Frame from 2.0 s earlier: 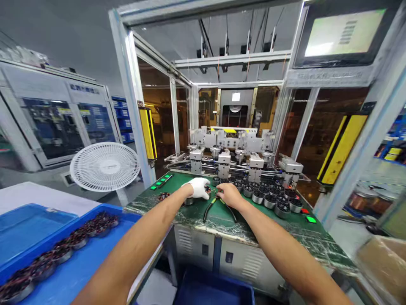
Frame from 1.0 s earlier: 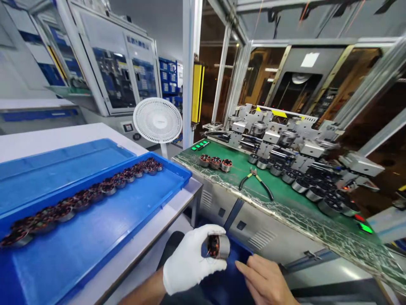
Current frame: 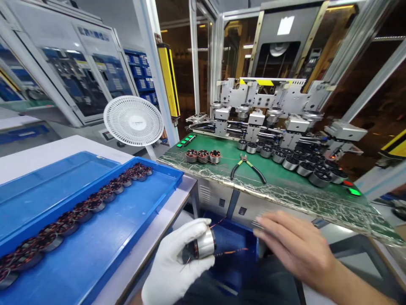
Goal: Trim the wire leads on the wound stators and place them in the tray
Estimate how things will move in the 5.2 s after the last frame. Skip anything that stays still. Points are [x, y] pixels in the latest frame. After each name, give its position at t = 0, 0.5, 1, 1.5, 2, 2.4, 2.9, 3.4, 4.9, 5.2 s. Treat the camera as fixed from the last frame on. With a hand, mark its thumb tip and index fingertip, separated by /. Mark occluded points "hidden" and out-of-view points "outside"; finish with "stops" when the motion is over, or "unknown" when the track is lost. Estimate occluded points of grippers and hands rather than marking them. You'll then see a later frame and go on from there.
copper-wound stator: [200, 246] [198, 238] [187, 236] [191, 240] [200, 246] [204, 249] [210, 260] [132, 206] hidden hidden
copper-wound stator: [192, 156] [192, 156] [192, 156] [192, 156] [192, 156] [192, 156] [192, 156] [192, 156] [182, 157] [202, 216]
green-handled wire cutters: [246, 163] [246, 163] [246, 163] [256, 244] [230, 279] [234, 266] [237, 273] [265, 181] [255, 166] [260, 165]
left hand: [207, 258]/[204, 230] [205, 247]/[199, 221] [194, 245]/[187, 224] [201, 250]/[192, 224] [209, 258]/[202, 232] [210, 264]/[205, 236] [213, 274]/[213, 245] [137, 212]/[138, 202] [189, 161]/[185, 146] [203, 218]/[210, 202]
right hand: [259, 240]/[253, 229] [238, 232]/[238, 239] [235, 175]/[247, 157] [265, 256]/[252, 229] outside/[223, 264] [238, 290]/[227, 255] [234, 292]/[223, 255] [267, 189]/[262, 169] [258, 170]/[258, 165] [227, 213]/[230, 205]

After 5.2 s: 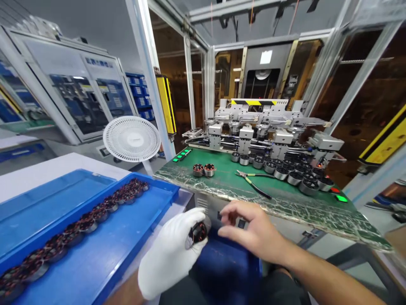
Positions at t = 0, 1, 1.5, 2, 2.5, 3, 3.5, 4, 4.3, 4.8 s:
copper-wound stator: [197, 232] [206, 252] [203, 250] [187, 257] [189, 254] [193, 259] [203, 276] [141, 225] [118, 219] hidden
green-handled wire cutters: [249, 178] [249, 178] [249, 178] [248, 181] [233, 282] [221, 291] [226, 289] [247, 201] [252, 179] [251, 180]
left hand: [199, 234]/[204, 217] [209, 262]/[207, 236] [213, 261]/[205, 233] [195, 264]/[186, 244] [199, 263]/[189, 240] [202, 271]/[193, 246] [206, 290]/[204, 262] [148, 232]/[148, 219] [127, 208]/[121, 209] [141, 206]/[138, 203]
right hand: [219, 227]/[223, 219] [235, 286]/[233, 261] [241, 246]/[242, 257] [248, 194]/[251, 181] outside/[230, 271] outside/[216, 274] outside/[218, 268] unknown

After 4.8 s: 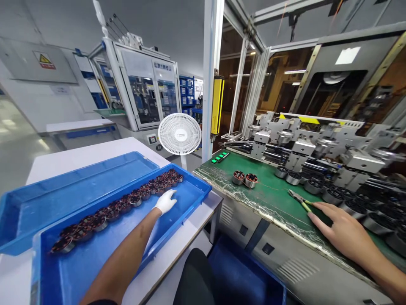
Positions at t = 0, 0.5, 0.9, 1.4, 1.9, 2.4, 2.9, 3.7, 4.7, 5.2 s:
copper-wound stator: [238, 178] [238, 178] [232, 178] [259, 280] outside [255, 281] [246, 292] [232, 271] outside [169, 208]
green-handled wire cutters: [304, 204] [306, 203] [319, 208] [319, 208] [319, 208] [319, 208] [306, 204] outside outside [300, 238]
left hand: [175, 194]/[173, 190] [223, 177]/[220, 159] [236, 188]/[237, 174] [254, 277]/[267, 261] outside outside/[260, 260] outside/[243, 270] [242, 289]/[234, 251] outside/[252, 285] [172, 217]/[173, 205]
right hand: [308, 212]/[308, 206] [310, 209]/[310, 202] [333, 214]/[343, 200] [280, 284]/[277, 291] outside [300, 301]/outside [304, 214]/[309, 198] outside outside/[266, 304] unknown

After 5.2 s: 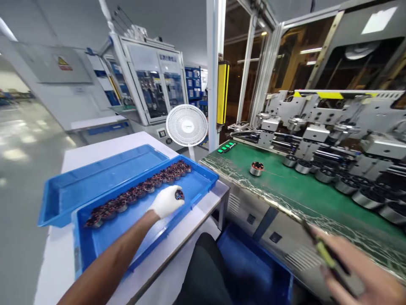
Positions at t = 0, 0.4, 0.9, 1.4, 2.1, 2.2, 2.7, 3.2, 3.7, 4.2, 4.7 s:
copper-wound stator: [179, 195] [161, 184] hidden hidden hidden hidden hidden hidden hidden hidden hidden
copper-wound stator: [256, 169] [256, 169] [256, 169] [266, 207] [281, 298] [280, 294] [269, 262] [246, 246] [243, 242] [250, 252] [252, 261]
green-handled wire cutters: [306, 224] [317, 194] [321, 193] [321, 193] [321, 193] [321, 193] [321, 193] [321, 193] [294, 282] outside [277, 299]
left hand: [181, 203]/[182, 192] [168, 184]/[164, 180] [218, 167]/[213, 154] [267, 212]/[277, 199] outside/[285, 277] outside/[286, 281] [276, 283]/[271, 243] [249, 258]/[247, 231] [248, 252]/[245, 227] [258, 271]/[254, 238] [254, 280]/[255, 247]

